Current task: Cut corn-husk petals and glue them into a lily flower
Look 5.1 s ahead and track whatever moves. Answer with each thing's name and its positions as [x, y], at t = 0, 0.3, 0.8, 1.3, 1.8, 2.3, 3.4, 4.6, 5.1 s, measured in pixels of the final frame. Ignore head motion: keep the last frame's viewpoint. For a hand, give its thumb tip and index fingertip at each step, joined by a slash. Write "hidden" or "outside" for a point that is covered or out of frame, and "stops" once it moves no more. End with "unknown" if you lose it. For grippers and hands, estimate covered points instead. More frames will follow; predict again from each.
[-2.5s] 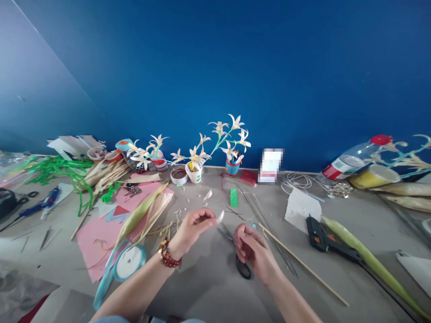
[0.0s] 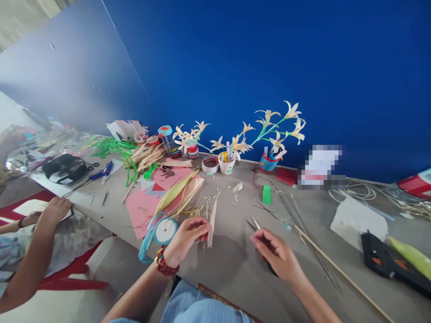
black-handled scissors: [265, 246] [274, 243] [272, 248] [270, 255] [258, 261] [257, 259] [261, 259] [266, 272] [267, 272]
pale corn-husk strip: [213, 220] [237, 221] [229, 219] [225, 216] [228, 217] [228, 216] [227, 211] [233, 212] [233, 213]
left hand: [212, 226]/[211, 233] [238, 232]/[234, 235] [236, 230]/[234, 231] [231, 221]/[227, 225] [235, 222]/[233, 226] [236, 222]/[233, 226] [236, 220]/[234, 223] [240, 227]/[236, 226] [241, 228]/[235, 227]
right hand: [251, 237]/[255, 246] [244, 254]/[246, 259] [276, 257]/[279, 255] [272, 263]/[269, 266] [267, 280]/[256, 273] [262, 275]/[257, 275] [267, 275]/[264, 276] [268, 289]/[275, 292] [273, 291]/[278, 292]

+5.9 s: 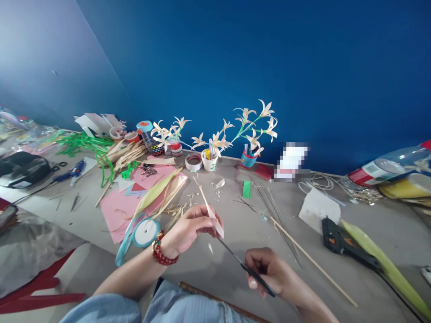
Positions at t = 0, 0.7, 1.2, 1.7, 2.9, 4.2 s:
black-handled scissors: [244, 266] [236, 253] [236, 250] [249, 227] [237, 258] [234, 257]
pale corn-husk strip: [209, 209] [206, 213] [206, 213] [223, 217] [228, 209] [221, 206]
left hand: [217, 221]/[214, 225] [214, 217]/[214, 221] [214, 217]/[213, 222] [234, 238]/[232, 238] [229, 226]/[225, 234] [223, 218]/[222, 226]
right hand: [244, 282]/[260, 279] [242, 265]/[234, 265] [238, 260]/[237, 263] [235, 241]/[240, 235] [235, 266]/[238, 270] [230, 265]/[232, 268]

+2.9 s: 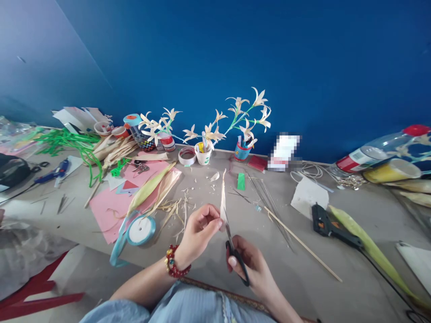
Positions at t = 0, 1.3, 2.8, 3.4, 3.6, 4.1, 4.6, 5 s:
pale corn-husk strip: [223, 202] [216, 200] [215, 198] [215, 198] [215, 198] [215, 197] [219, 199] [220, 199]
left hand: [224, 219]/[221, 227] [218, 211]/[218, 220] [218, 209]/[217, 218] [218, 210]/[218, 217] [219, 210]/[218, 218] [219, 211]/[217, 218] [221, 213]/[219, 220] [222, 214]/[220, 221]

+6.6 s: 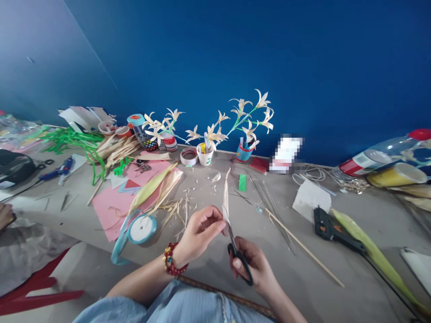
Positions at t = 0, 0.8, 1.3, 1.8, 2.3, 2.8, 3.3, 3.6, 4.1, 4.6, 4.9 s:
pale corn-husk strip: [226, 200] [228, 201] [228, 201] [228, 202] [241, 215] [246, 234] [237, 233] [241, 240] stops
left hand: [226, 221]/[223, 228] [226, 222]/[224, 229] [226, 223]/[224, 229] [226, 224]/[223, 229] [219, 219]/[216, 224] [220, 226]/[217, 229] [220, 219]/[217, 222] stops
right hand: [234, 260]/[237, 261] [235, 263]/[239, 263] [234, 262]/[237, 262] [235, 263]/[240, 262] [234, 262]/[242, 262] [236, 267]/[241, 265] [234, 262]/[237, 261] [235, 263]/[236, 260] [234, 263]/[239, 261] [235, 263]/[243, 263] [235, 263]/[246, 265]

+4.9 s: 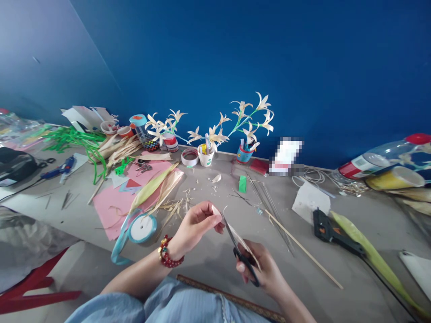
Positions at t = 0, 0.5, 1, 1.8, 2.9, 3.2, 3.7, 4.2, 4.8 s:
black-handled scissors: [238, 252] [240, 252] [246, 239] [235, 245] [234, 252] [235, 252] [237, 251] stops
small corn-husk petal: hidden [217, 211] [222, 220] [221, 218] [222, 217] [221, 216] [222, 215] [221, 216] [221, 220]
left hand: [221, 217]/[218, 221] [222, 216]/[219, 221] [226, 225]/[222, 228] [224, 223]/[220, 228] [224, 221]/[218, 228] [225, 222]/[219, 229] [226, 221]/[220, 228] [225, 221]/[219, 229] [225, 226]/[219, 232]
right hand: [235, 263]/[245, 265] [236, 262]/[247, 264] [237, 248]/[241, 247] [232, 254]/[235, 254] [231, 261]/[238, 262] [231, 261]/[240, 262] [233, 261]/[241, 263] [234, 259]/[243, 263] [236, 263]/[243, 264]

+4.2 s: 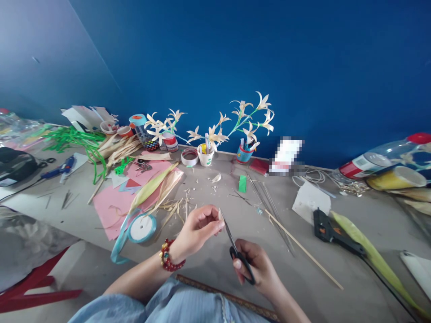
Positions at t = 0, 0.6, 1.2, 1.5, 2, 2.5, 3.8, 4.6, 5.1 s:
black-handled scissors: [236, 251] [238, 253] [239, 251] [242, 245] [232, 227] [232, 233] stops
small corn-husk petal: [220, 216] [221, 220] [221, 220] [221, 222] [219, 217] [224, 219] [239, 240] [238, 231] [244, 231]
long wooden stick: [304, 249] [304, 249] [304, 249] [304, 249] [304, 249] [304, 249] [304, 249] [308, 251] [281, 231]
left hand: [224, 221]/[219, 229] [225, 226]/[218, 232] [225, 227]/[219, 231] [225, 226]/[219, 230] [220, 220]/[217, 222] [227, 222]/[222, 222] [234, 235]/[230, 241] [229, 229]/[227, 236] [233, 227]/[233, 234]
right hand: [234, 259]/[242, 264] [236, 263]/[243, 264] [236, 262]/[243, 264] [234, 251]/[249, 256] [234, 235]/[238, 229] [233, 225]/[234, 230] [251, 240]/[241, 239] [298, 244]/[296, 241] [283, 241]/[280, 239]

